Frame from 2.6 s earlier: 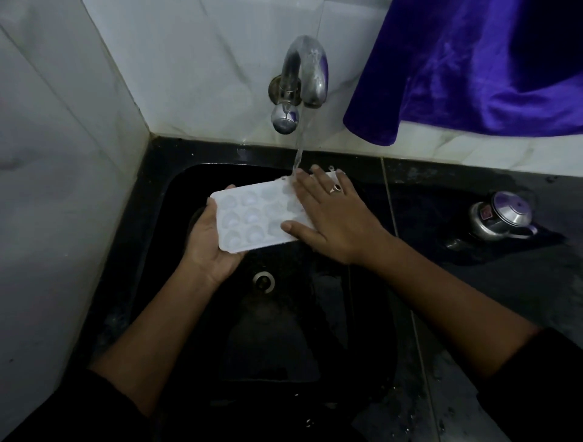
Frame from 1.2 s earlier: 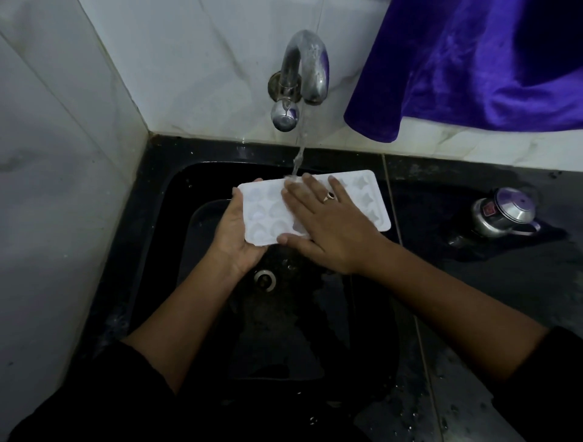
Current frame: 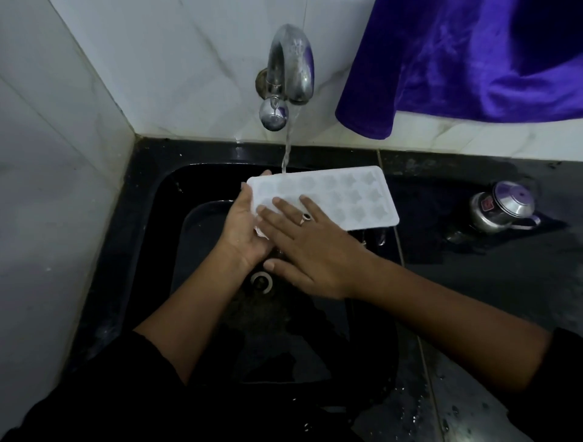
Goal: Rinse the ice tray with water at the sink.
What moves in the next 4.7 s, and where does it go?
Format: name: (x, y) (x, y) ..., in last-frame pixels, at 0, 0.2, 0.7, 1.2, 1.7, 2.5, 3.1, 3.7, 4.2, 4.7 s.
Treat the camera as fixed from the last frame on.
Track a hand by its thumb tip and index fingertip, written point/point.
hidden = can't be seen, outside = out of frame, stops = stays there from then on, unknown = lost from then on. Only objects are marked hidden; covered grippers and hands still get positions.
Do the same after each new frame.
white plastic ice cube tray: (323, 201) (336, 207) (311, 209) (288, 219) (272, 228) (284, 227) (262, 214) (268, 218) (258, 221) (256, 226)
left hand: (246, 183)/(277, 178) (256, 188)/(285, 186) (236, 187)/(268, 193) (215, 204)/(244, 198) (209, 212)/(235, 205) (249, 210)/(263, 202) (208, 200)/(229, 192) (227, 204)/(243, 197) (207, 204)/(228, 197) (199, 201)/(236, 209)
right hand: (270, 255)/(264, 215) (273, 231)/(269, 195) (257, 253)/(252, 214) (257, 231)/(266, 202) (248, 233)/(255, 211) (277, 198)/(288, 196) (260, 223)/(277, 209) (266, 243)/(284, 231) (262, 245)/(277, 233) (237, 240)/(258, 219)

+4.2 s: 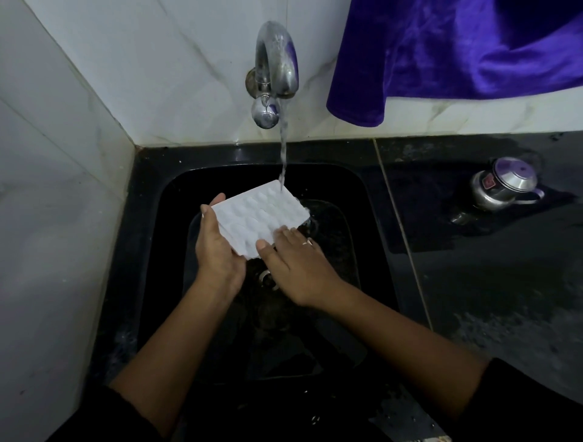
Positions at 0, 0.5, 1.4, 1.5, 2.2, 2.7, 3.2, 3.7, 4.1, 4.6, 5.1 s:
white plastic ice cube tray: (260, 218) (258, 224) (286, 223) (293, 229) (301, 235) (295, 230) (279, 208) (305, 212) (301, 216) (288, 215) (279, 211)
left hand: (209, 206)/(228, 197) (201, 203)/(237, 209) (238, 204)/(275, 208) (242, 207)/(278, 211) (254, 209)/(288, 214) (247, 208)/(280, 212) (234, 188)/(274, 191) (262, 185)/(298, 194) (263, 188)/(293, 197) (250, 190)/(280, 199) (234, 191)/(269, 194)
right hand: (265, 241)/(280, 229) (241, 238)/(260, 217) (271, 201)/(295, 192) (286, 193)/(312, 193) (280, 205)/(301, 193) (272, 198)/(297, 196) (256, 197)/(275, 186) (291, 186)/(310, 188) (289, 196)/(302, 188) (266, 206)/(279, 195) (272, 207)/(300, 207)

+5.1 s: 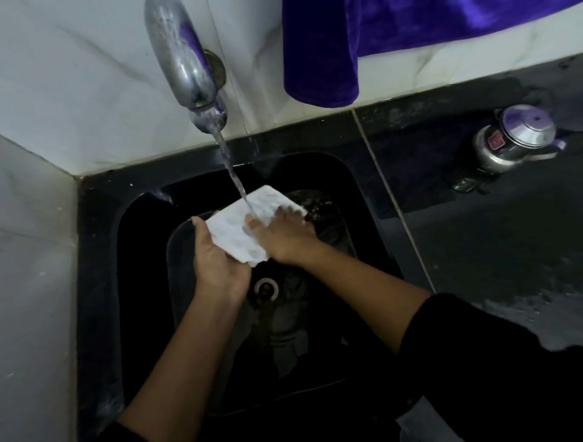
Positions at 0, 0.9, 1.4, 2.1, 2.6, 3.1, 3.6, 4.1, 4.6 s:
white plastic ice cube tray: (255, 224) (223, 252) (215, 266) (222, 272) (236, 252) (245, 240) (227, 234) (240, 237) (238, 246)
left hand: (196, 215)/(240, 207) (142, 266)/(193, 245) (129, 297)/(181, 267) (128, 288)/(183, 267) (145, 255)/(189, 242) (229, 256)/(229, 239) (212, 249)/(211, 236) (222, 250)/(226, 237) (221, 264)/(224, 245)
right hand: (247, 219)/(281, 208) (274, 206)/(270, 216) (265, 201)/(261, 221) (255, 190)/(253, 209) (281, 218)/(274, 234) (269, 216)/(270, 226) (258, 232)/(248, 233) (260, 225)/(257, 232) (257, 211)/(256, 221)

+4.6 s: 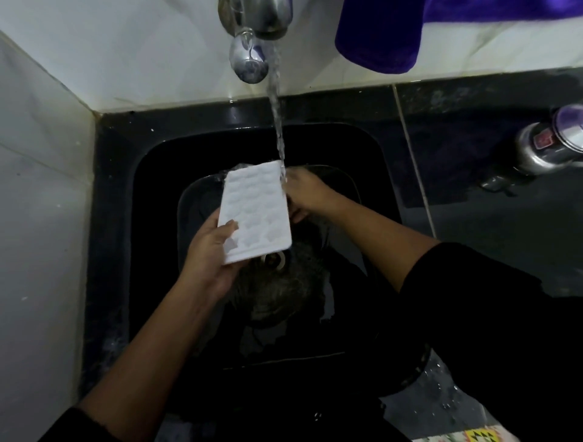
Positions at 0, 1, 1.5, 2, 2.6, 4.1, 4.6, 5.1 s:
white plastic ice cube tray: (255, 211) (259, 212) (308, 204) (312, 191) (309, 208) (288, 225) (291, 230) (296, 227)
left hand: (237, 226)/(242, 207) (242, 226)/(244, 205) (283, 210)/(283, 197) (275, 172)/(286, 176) (272, 187)/(276, 186) (232, 167)/(249, 186) (309, 231)/(284, 199) (305, 203)/(288, 172)
right hand: (279, 178)/(276, 188) (277, 197)/(277, 202) (328, 211)/(317, 211) (328, 195)/(324, 194) (328, 204)/(322, 199) (301, 205)/(297, 207) (311, 205)/(296, 217) (323, 200)/(302, 218)

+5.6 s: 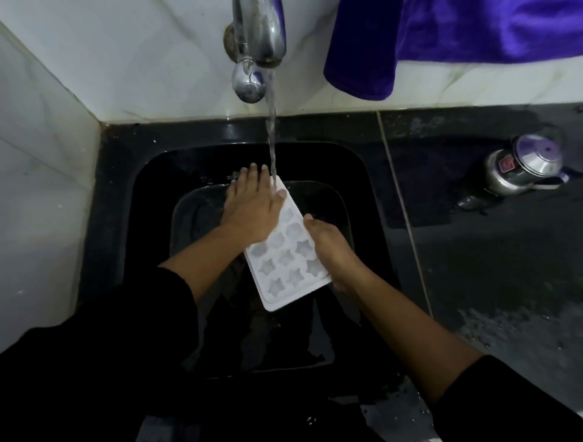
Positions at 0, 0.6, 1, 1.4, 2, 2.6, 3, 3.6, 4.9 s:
white plastic ice cube tray: (282, 242) (291, 216) (284, 207) (259, 218) (267, 220) (279, 214) (251, 226) (237, 231) (312, 188)
left hand: (277, 190)/(259, 168) (300, 238)/(284, 199) (269, 220)/(253, 195) (231, 209)/(242, 208) (223, 196)/(243, 194) (235, 194)/(256, 191) (184, 213)/(220, 205) (157, 231)/(198, 228) (228, 178)/(274, 175)
right hand: (307, 216)/(290, 232) (319, 202)/(298, 212) (317, 198)/(296, 206) (284, 224)/(276, 233) (258, 214)/(279, 194) (272, 181)/(297, 178) (292, 179)/(306, 181) (292, 176)/(284, 196) (261, 239)/(261, 185)

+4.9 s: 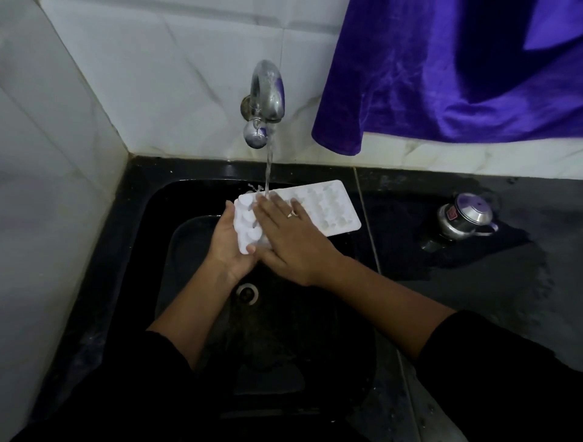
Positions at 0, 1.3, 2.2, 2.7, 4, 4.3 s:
white plastic ice cube tray: (297, 215) (318, 212) (286, 205) (289, 211) (251, 220) (250, 221)
left hand: (231, 201)/(267, 203) (252, 200)/(278, 197) (233, 201)/(248, 193) (232, 203)/(249, 195) (198, 222)/(213, 213) (191, 224)/(205, 214)
right hand: (253, 248)/(257, 207) (270, 225)/(269, 189) (263, 263)/(260, 214) (271, 237)/(271, 194) (268, 260)/(265, 213) (268, 252)/(267, 206)

